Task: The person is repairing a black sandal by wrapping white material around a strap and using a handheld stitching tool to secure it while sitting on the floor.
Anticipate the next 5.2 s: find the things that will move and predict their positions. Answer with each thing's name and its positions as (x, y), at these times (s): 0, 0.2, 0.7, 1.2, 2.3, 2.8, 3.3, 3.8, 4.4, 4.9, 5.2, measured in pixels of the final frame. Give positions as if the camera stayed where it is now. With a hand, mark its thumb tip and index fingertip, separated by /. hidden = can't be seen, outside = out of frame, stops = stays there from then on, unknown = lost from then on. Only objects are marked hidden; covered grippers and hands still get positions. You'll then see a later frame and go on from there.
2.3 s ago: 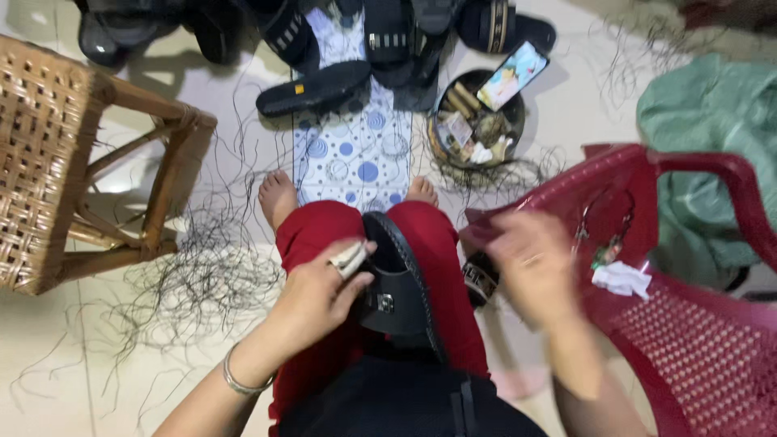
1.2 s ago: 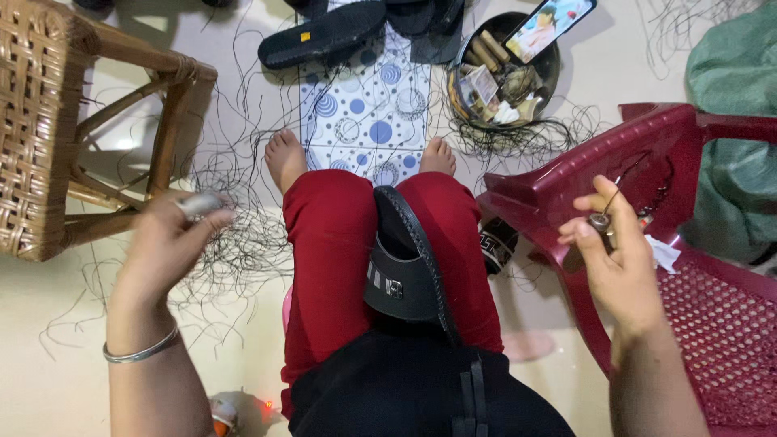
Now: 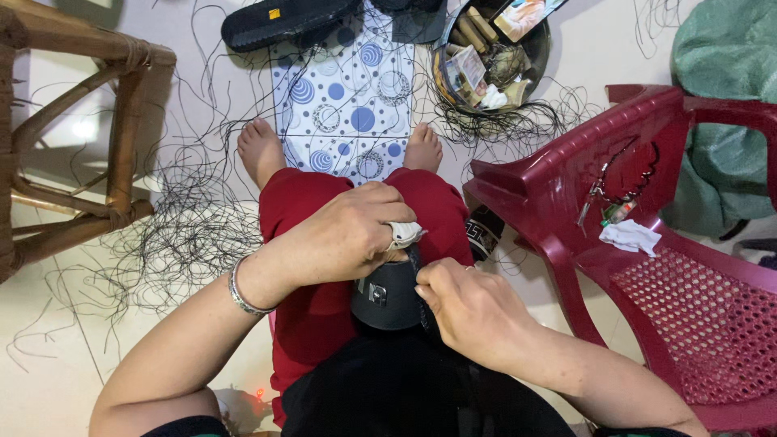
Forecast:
black slide sandal with silver logo: (396, 289) (398, 280) (399, 281) (408, 286) (402, 279) (402, 279) (402, 279) (411, 280) (404, 280) (406, 285) (404, 291)
handheld stitching awl: (468, 272) (446, 279) (450, 286) hidden (644, 223) (583, 228) (518, 235) (483, 291) (450, 289) (464, 295) (457, 296)
black stitching thread: hidden hidden hidden hidden (471, 273) (445, 317) (449, 266) hidden hidden hidden hidden
left hand: (414, 252)/(384, 248) (390, 274)/(396, 233) (396, 259)/(413, 263) (404, 280)/(394, 278) (307, 238)/(310, 231) (271, 159)/(302, 204) (233, 138)/(240, 156) (425, 333)/(386, 281) (375, 263)/(393, 245) (398, 266)/(398, 267) (401, 274)/(407, 276)
right hand: (425, 289)/(430, 284) (441, 291)/(437, 264) (446, 301)/(444, 269) (472, 313)/(445, 280) (638, 195)/(627, 197) (454, 310)/(447, 305) (495, 230)/(488, 224) (488, 304)/(443, 285) (441, 301)/(444, 276) (450, 302)/(458, 269) (448, 303)/(443, 268)

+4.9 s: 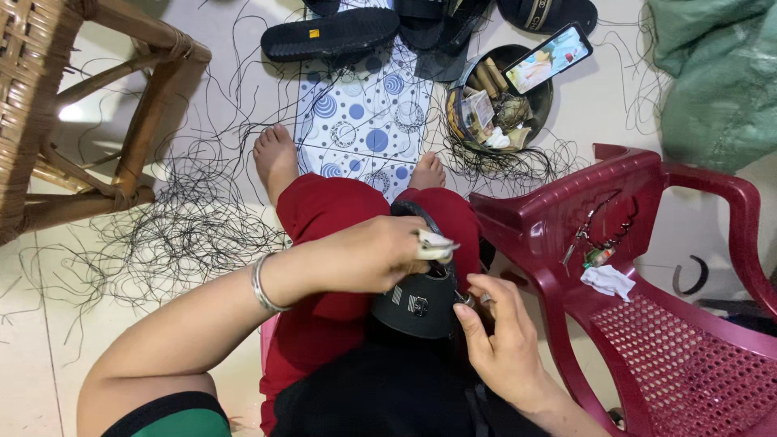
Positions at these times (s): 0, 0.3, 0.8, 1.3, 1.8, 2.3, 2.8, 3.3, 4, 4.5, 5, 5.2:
handheld stitching awl: (476, 303) (471, 303) (552, 320) (499, 323) (507, 297) (511, 306) (516, 317) (574, 260) (489, 297) (452, 293) (463, 290) (463, 292)
black stitching thread: hidden hidden (485, 299) (462, 311) (464, 281) (461, 285) (457, 290) hidden hidden hidden hidden hidden
left hand: (419, 269)/(420, 269) (421, 276)/(429, 278) (418, 257)/(410, 259) (398, 261)/(406, 238) (317, 214)/(328, 201) (378, 279)/(359, 252) (416, 278)/(375, 255) (284, 276)/(290, 267) (425, 282)/(405, 262) (430, 258)/(409, 255) (400, 281)/(397, 275) (422, 295)/(432, 288)
right hand: (462, 309)/(473, 279) (461, 309)/(459, 276) (517, 323)/(536, 320) (468, 313)/(462, 306) (492, 278)/(489, 274) (525, 251)/(527, 233) (492, 312)/(463, 313) (547, 251)/(561, 216) (488, 314)/(451, 289) (454, 303)/(454, 287) (457, 303)/(458, 275) (458, 305)/(460, 280)

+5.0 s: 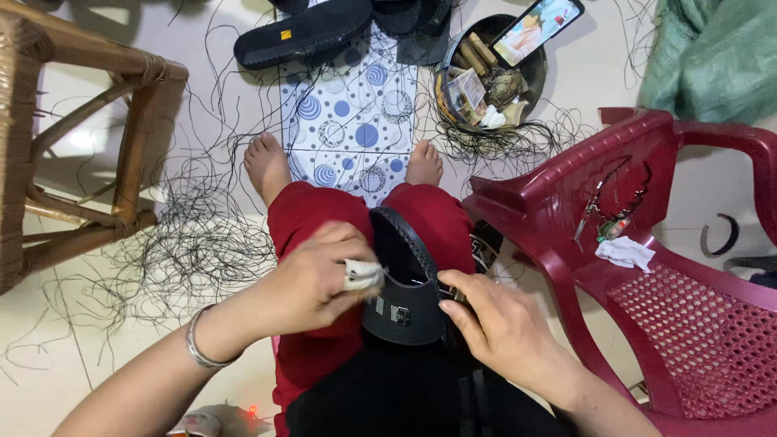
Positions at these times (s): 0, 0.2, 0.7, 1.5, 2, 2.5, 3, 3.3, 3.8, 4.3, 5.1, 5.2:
handheld stitching awl: (450, 291) (452, 292) (450, 300) (527, 290) (533, 315) (516, 304) (497, 354) (465, 312) (461, 302) (517, 282) (494, 319) (500, 321)
black stitching thread: hidden hidden hidden hidden (468, 309) (457, 307) hidden hidden hidden hidden (453, 313) (455, 313)
left hand: (380, 291)/(376, 286) (396, 309)/(407, 300) (401, 293)/(408, 292) (384, 287)/(397, 267) (385, 275)/(358, 284) (388, 279)/(377, 281) (388, 272)/(365, 282) (382, 269)/(367, 278) (388, 255)/(365, 260) (374, 247)/(366, 251) (256, 193)/(286, 223) (214, 161)/(242, 188)
right hand: (445, 305)/(444, 276) (447, 307)/(448, 280) (451, 312)/(449, 291) (497, 296)/(486, 293) (504, 326)/(489, 301) (477, 301)/(478, 310) (465, 372)/(468, 366) (471, 304)/(456, 275) (445, 287)/(458, 301) (458, 276)/(464, 288) (461, 309)/(449, 313) (465, 316)/(453, 324)

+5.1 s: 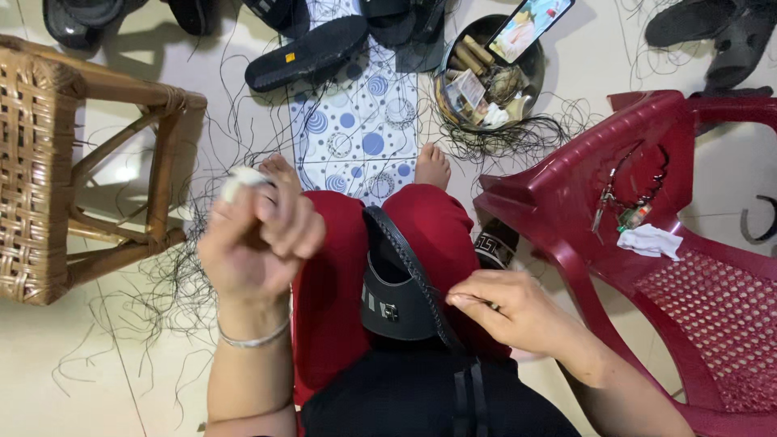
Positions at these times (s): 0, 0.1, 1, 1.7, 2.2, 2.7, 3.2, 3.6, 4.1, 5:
handheld stitching awl: (488, 305) (492, 305) (485, 276) hidden hidden hidden (414, 267) (421, 274) (466, 278) (551, 285)
black stitching thread: (439, 296) (440, 296) hidden hidden hidden hidden hidden hidden hidden (482, 288)
left hand: (244, 191)/(270, 216) (209, 167)/(234, 189) (407, 315)/(376, 265) (423, 288)/(395, 270) (401, 296)/(394, 257) (404, 286)/(391, 260) (367, 262)/(354, 249) (362, 310)/(364, 304) (384, 258)/(388, 237) (390, 261)/(412, 216)
right hand: (455, 296)/(444, 301) (456, 301)/(446, 311) (484, 299)/(447, 270) (431, 289)/(430, 275) (423, 286)/(425, 270) (422, 284)/(425, 271) (422, 284)/(425, 271) (423, 285)/(427, 270) (430, 292)/(430, 274) (554, 300)/(530, 259)

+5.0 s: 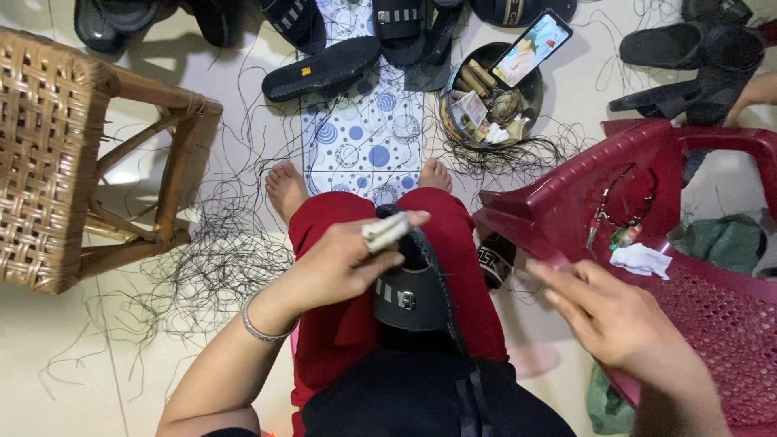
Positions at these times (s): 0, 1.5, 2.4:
left hand: (402, 260)/(426, 217) (374, 283)/(381, 243) (351, 326)/(364, 262)
right hand: (555, 304)/(532, 264) (533, 225)/(535, 208) (443, 304)/(443, 291)

